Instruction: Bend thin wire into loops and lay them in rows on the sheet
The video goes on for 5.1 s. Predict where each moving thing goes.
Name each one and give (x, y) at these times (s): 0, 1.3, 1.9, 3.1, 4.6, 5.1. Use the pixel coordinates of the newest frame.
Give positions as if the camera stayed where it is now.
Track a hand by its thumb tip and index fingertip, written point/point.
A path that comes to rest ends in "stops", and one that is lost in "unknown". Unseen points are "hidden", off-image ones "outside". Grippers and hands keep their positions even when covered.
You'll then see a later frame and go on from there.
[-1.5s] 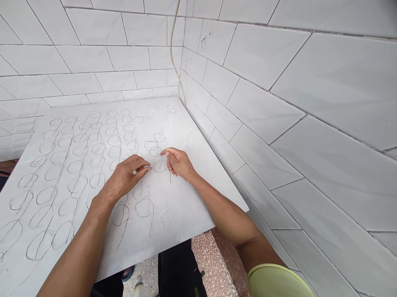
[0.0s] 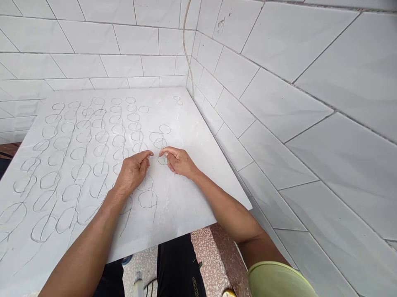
left hand: (146, 159)/(155, 155) (154, 164)/(160, 165) (159, 160)/(160, 156) (150, 150)/(155, 158) (157, 155)/(160, 162) (159, 156)/(159, 166)
right hand: (165, 152)/(160, 157) (167, 152)/(162, 156) (169, 150)/(164, 153) (164, 156)/(158, 161) (166, 154)/(159, 155) (165, 155)/(166, 163)

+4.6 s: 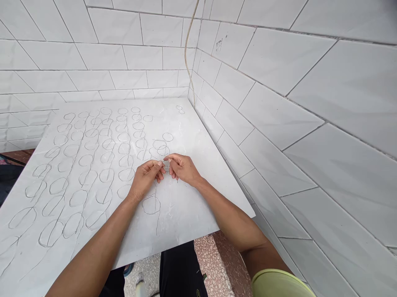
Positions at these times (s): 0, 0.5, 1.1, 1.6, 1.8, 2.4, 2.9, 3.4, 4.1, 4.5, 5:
thin wire loop: (165, 164) (165, 166) (184, 131) (189, 119) stops
thin wire loop: (168, 137) (168, 137) (168, 137) (168, 137) (168, 137) (168, 137) (169, 136) (176, 140) (160, 165) (163, 164) (163, 164)
left hand: (162, 162)/(164, 169) (163, 162)/(163, 172) (158, 164)/(159, 171) (159, 164)/(159, 170) (160, 165)/(161, 170) (160, 165)/(162, 171) (160, 166)/(160, 172) (158, 164)/(159, 170) (154, 159)/(158, 160) (161, 162)/(161, 159) (158, 160)/(161, 161)
right hand: (170, 161)/(163, 162) (168, 161)/(170, 169) (187, 130)/(186, 135) (193, 118)/(194, 118) (190, 122)/(190, 118) (188, 122)/(188, 116) (174, 138)/(173, 137) (180, 139)/(180, 140) (163, 160)/(164, 163) (167, 160)/(167, 165) (168, 162)/(168, 165)

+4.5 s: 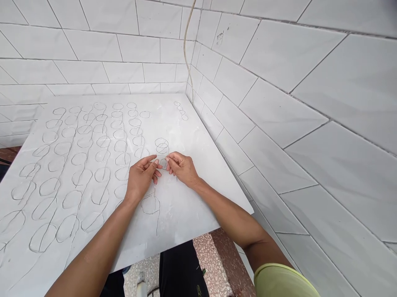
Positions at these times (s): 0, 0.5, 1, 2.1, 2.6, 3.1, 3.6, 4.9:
thin wire loop: (162, 163) (163, 162) (162, 164) (162, 168) (163, 177) (165, 186) (162, 171) (166, 163)
left hand: (160, 161)/(159, 157) (157, 158)/(160, 159) (159, 160)/(159, 163) (160, 169)/(155, 174) (160, 180)/(156, 183) (159, 195)/(154, 198) (159, 176)/(155, 180) (155, 162)/(159, 164)
right hand: (166, 159)/(166, 164) (167, 160)/(167, 164) (166, 164)/(167, 167) (167, 159)/(162, 167) (169, 166)/(167, 176) (175, 176)/(172, 186) (181, 149)/(165, 164) (178, 151)/(175, 160)

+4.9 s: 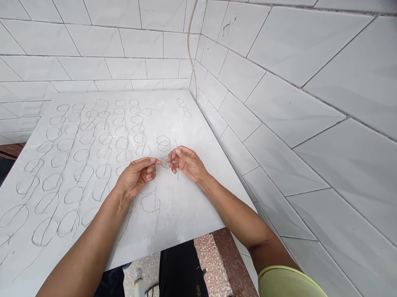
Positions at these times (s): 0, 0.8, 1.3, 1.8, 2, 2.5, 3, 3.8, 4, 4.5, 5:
left hand: (156, 160)/(160, 162) (161, 163)/(157, 171) (163, 166)/(153, 173) (164, 169)/(155, 176) (162, 161)/(155, 172) (164, 159)/(158, 171) (163, 158)/(161, 169) (164, 159)/(165, 161) (165, 160)/(165, 163) (164, 161)/(163, 167) (162, 162)/(161, 167)
right hand: (179, 149)/(175, 158) (175, 156)/(167, 152) (177, 159)/(165, 153) (177, 158)/(165, 154) (176, 151)/(172, 146) (174, 155)/(174, 161) (175, 152)/(175, 158) (171, 161)/(166, 168) (170, 162)/(166, 169) (168, 165)/(167, 173) (172, 154)/(164, 160)

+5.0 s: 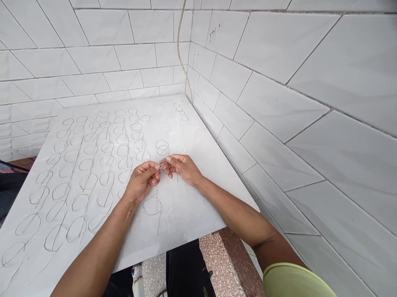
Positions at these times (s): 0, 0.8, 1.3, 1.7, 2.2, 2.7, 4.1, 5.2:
thin wire loop: (163, 164) (167, 171) (169, 173) (171, 168) (169, 164) (169, 165) (164, 168) (162, 167)
left hand: (160, 166)/(160, 171) (167, 174)/(164, 180) (170, 178)/(168, 183) (170, 176)/(173, 174) (167, 169)/(168, 171) (165, 173)/(171, 171) (161, 167)/(164, 170) (159, 166)/(162, 168)
right hand: (168, 158)/(162, 164) (170, 161)/(168, 171) (168, 163)/(172, 173) (171, 157)/(172, 167) (172, 154)/(168, 153) (175, 158)/(168, 160) (164, 168)/(168, 177) (164, 167)/(170, 173)

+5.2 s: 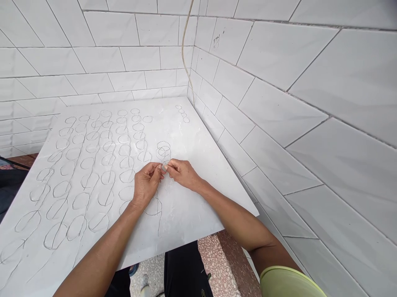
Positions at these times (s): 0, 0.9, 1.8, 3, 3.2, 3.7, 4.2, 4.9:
thin wire loop: (165, 167) (186, 139) (194, 129) stops
thin wire loop: (163, 147) (163, 147) (163, 147) (161, 146) (161, 146) (162, 146) (165, 139) (165, 160)
left hand: (161, 166)/(164, 168) (158, 165)/(157, 160) (160, 167)/(163, 169) (144, 155)/(147, 156) (143, 157)/(146, 157) (146, 159)/(148, 159) (146, 160)/(148, 157) (161, 167)/(165, 160)
right hand: (166, 167)/(171, 174) (190, 143)/(191, 145) (196, 132)/(198, 133) (168, 153)/(171, 153) (172, 152)/(174, 155) (170, 152)/(168, 153) (169, 146)/(166, 149) (166, 157)/(167, 159)

